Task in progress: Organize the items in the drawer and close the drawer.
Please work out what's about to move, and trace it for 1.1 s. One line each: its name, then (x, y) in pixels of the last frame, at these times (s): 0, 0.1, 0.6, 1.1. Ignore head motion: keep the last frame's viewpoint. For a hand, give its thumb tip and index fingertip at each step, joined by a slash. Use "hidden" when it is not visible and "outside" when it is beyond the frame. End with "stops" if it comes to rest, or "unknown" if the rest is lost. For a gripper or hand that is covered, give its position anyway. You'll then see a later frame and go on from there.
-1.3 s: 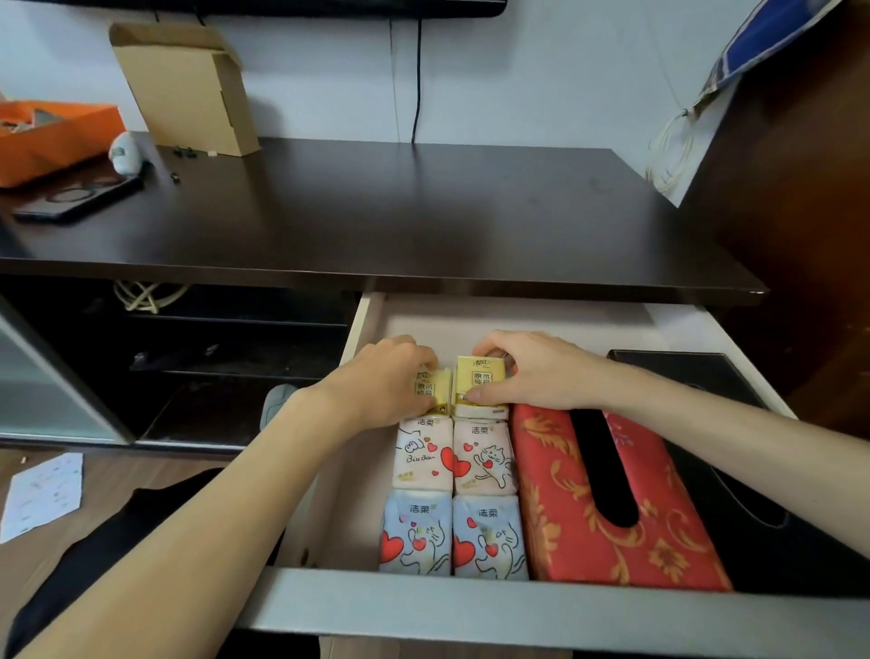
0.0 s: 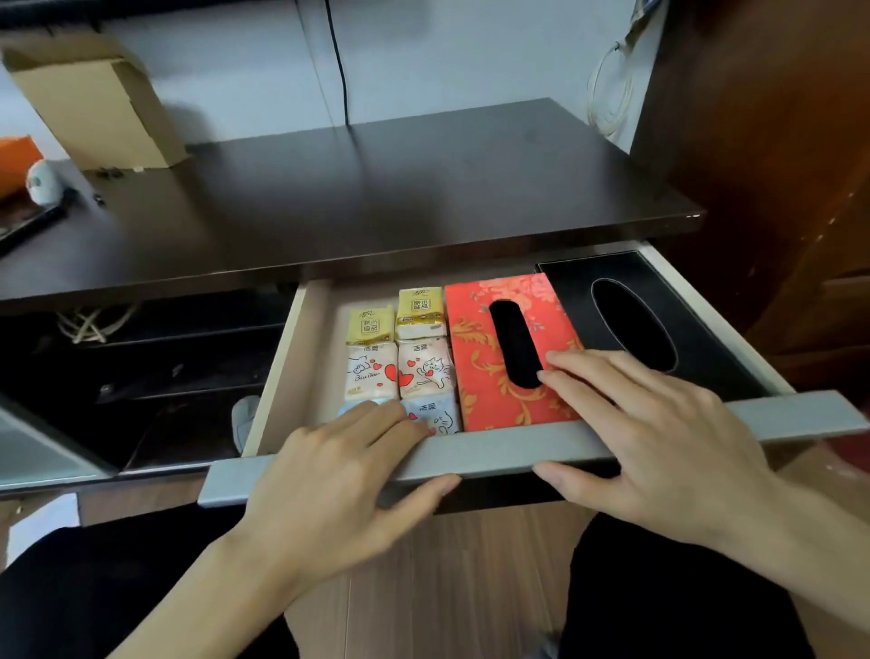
drawer with silver front edge: (514, 387) (510, 357) (490, 314) (493, 311)
left hand: (450, 470)/(421, 443) (445, 426)/(419, 405) (396, 358)/(395, 317) (365, 430)/(346, 348)
right hand: (538, 456)/(553, 377) (525, 413)/(543, 347) (542, 350)/(542, 296) (578, 362)/(653, 309)

